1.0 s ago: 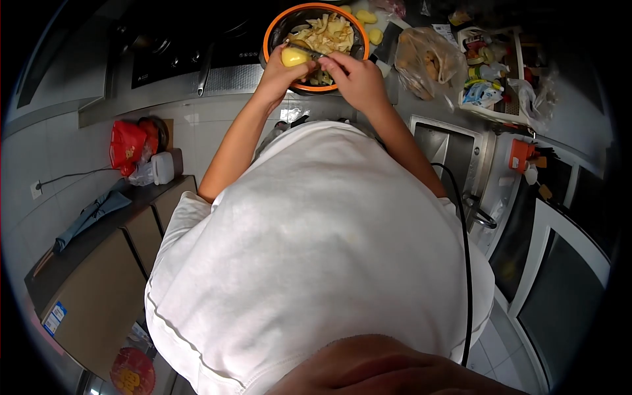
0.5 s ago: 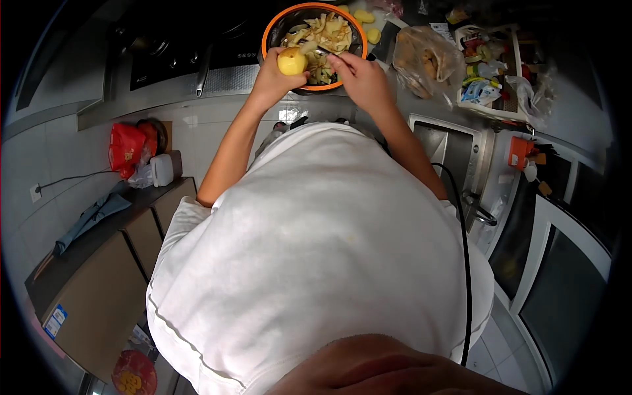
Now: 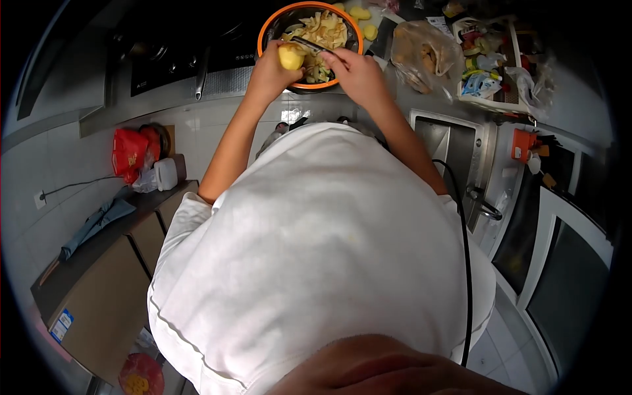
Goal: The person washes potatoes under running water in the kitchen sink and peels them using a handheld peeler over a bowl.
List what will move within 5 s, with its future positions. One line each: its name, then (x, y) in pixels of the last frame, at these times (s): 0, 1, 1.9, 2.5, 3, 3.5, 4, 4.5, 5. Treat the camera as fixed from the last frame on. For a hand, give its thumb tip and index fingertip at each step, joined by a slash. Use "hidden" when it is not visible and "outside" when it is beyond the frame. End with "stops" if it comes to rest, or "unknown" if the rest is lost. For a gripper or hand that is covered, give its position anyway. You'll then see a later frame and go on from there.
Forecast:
handheld metal peeler: (320, 49) (324, 47) (332, 48) (322, 47) (331, 47) (307, 51) (303, 58) stops
right hand: (325, 55)/(331, 64) (325, 57)/(332, 65) (332, 55)/(340, 65) (326, 58)/(330, 64) (333, 55)/(343, 65) (315, 59)/(325, 64) (312, 65)/(318, 69) (315, 63)/(326, 69) (313, 65)/(323, 71)

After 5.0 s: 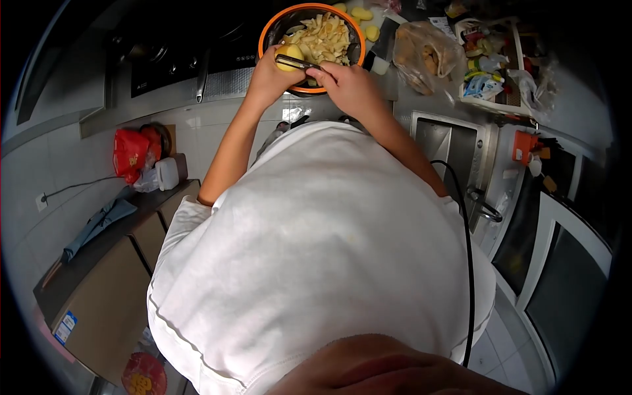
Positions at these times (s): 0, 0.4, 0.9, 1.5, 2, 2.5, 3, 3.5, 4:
peeled yellow potato: (288, 57) (288, 60) (289, 58) (291, 61) (287, 60) (287, 61) (289, 55) (271, 74) (263, 143)
handheld metal peeler: (305, 65) (324, 52) (319, 54) (307, 64) (320, 54) (318, 56) (364, 54) (369, 58) (376, 131)
orange-rimmed bowl of peels: (312, 47) (312, 47) (312, 47) (312, 47) (312, 47) (312, 47) (313, 47) (313, 48) (324, 111)
left hand: (305, 70)/(288, 48) (304, 71)/(286, 50) (306, 71)/(283, 49) (306, 73)/(282, 52) (310, 69)/(293, 54) (300, 71)/(283, 52) (301, 67)/(297, 48) (278, 68)/(277, 58) (267, 141)/(264, 123)
right hand: (315, 70)/(325, 76) (325, 63)/(337, 71) (325, 63)/(336, 71) (315, 71)/(327, 77) (324, 64)/(333, 70) (322, 65)/(334, 73) (352, 54)/(359, 61) (353, 61)/(358, 61) (359, 132)/(362, 126)

